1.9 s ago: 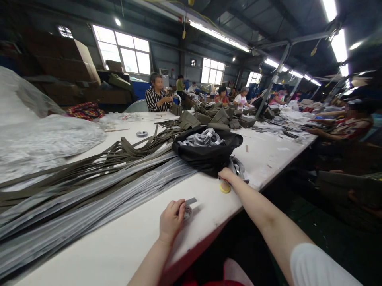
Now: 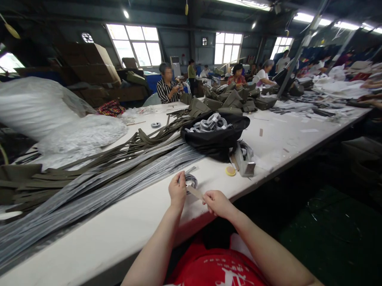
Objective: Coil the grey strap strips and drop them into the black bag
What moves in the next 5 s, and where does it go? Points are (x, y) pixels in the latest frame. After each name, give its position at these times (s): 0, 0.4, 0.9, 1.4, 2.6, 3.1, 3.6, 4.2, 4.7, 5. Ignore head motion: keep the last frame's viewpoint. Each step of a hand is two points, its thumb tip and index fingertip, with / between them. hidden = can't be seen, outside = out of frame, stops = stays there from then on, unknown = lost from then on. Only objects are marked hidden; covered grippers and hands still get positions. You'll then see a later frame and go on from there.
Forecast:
grey strap strip: (190, 182) (196, 179) (204, 183) (203, 190) (200, 203) (202, 201) (201, 196) (202, 198) (202, 196) (204, 194)
brown paper band: (195, 192) (200, 187) (195, 175) (198, 178) (204, 198) (202, 194) (202, 192) (202, 194) (201, 197) (202, 198)
left hand: (183, 174)/(185, 173) (192, 177)/(192, 173) (198, 181)/(200, 178) (200, 180)/(202, 177) (205, 204)/(209, 202) (202, 195)/(207, 193) (205, 198)/(207, 190) (203, 198)/(208, 192) (204, 190)/(204, 198) (205, 192)/(205, 197)
right hand: (203, 197)/(204, 206) (199, 190)/(200, 193) (203, 186)/(206, 192) (207, 188)/(202, 188) (208, 199)/(205, 201) (208, 197)/(202, 195) (208, 196)/(203, 194) (209, 200)/(202, 196) (206, 204)/(201, 196) (256, 159)/(253, 161)

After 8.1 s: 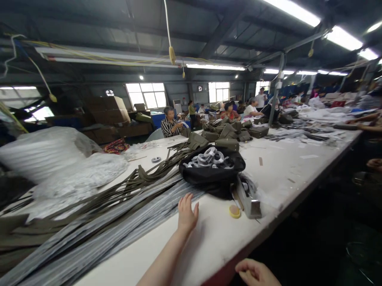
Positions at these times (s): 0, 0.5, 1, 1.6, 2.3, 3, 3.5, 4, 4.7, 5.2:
grey strap strip: hidden hidden hidden hidden (224, 238) (206, 232) (224, 234) (204, 248) (206, 247) (208, 247)
left hand: (195, 202)/(193, 194) (143, 201)/(140, 198) (138, 212)/(137, 210) (132, 222)/(130, 219) (215, 246)/(226, 261) (189, 213)/(195, 216) (212, 246)/(220, 262) (194, 224)/(205, 238) (206, 241)/(211, 234) (194, 243)/(203, 255)

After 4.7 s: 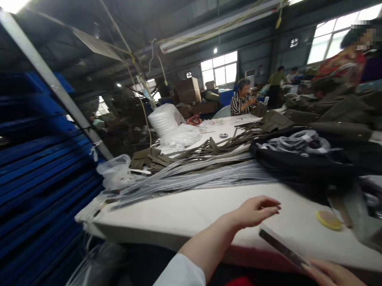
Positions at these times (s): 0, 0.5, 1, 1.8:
grey strap strip: (285, 222) (291, 223) (328, 251) (279, 219)
left hand: (284, 217)/(288, 216) (273, 211)/(281, 226) (250, 194)/(260, 195) (264, 210)/(260, 208)

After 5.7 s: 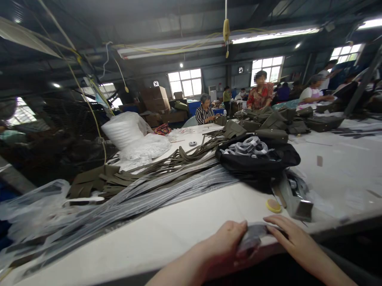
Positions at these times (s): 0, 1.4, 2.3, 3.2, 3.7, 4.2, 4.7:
grey strap strip: (251, 238) (250, 235) (235, 224) (222, 215) stops
left hand: (244, 220)/(253, 248) (248, 219)/(248, 248) (234, 214)/(236, 213) (220, 206)/(222, 204) stops
right hand: (267, 225)/(263, 223) (265, 223)/(252, 228) (245, 217)/(246, 225) (269, 190)/(272, 186) (276, 189)/(279, 185) (273, 189)/(277, 186) (252, 211)/(252, 207)

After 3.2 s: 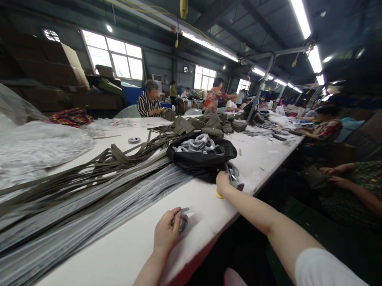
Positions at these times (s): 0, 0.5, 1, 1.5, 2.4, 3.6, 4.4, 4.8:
brown paper band: hidden hidden hidden hidden hidden (223, 182) (196, 205) (196, 204)
right hand: (217, 181)/(219, 177) (222, 180)/(224, 175) (221, 180)/(223, 177) (207, 205)/(206, 201) (206, 208)/(207, 204) (227, 185)/(229, 188) (204, 213)/(203, 217) (204, 212)/(204, 215)

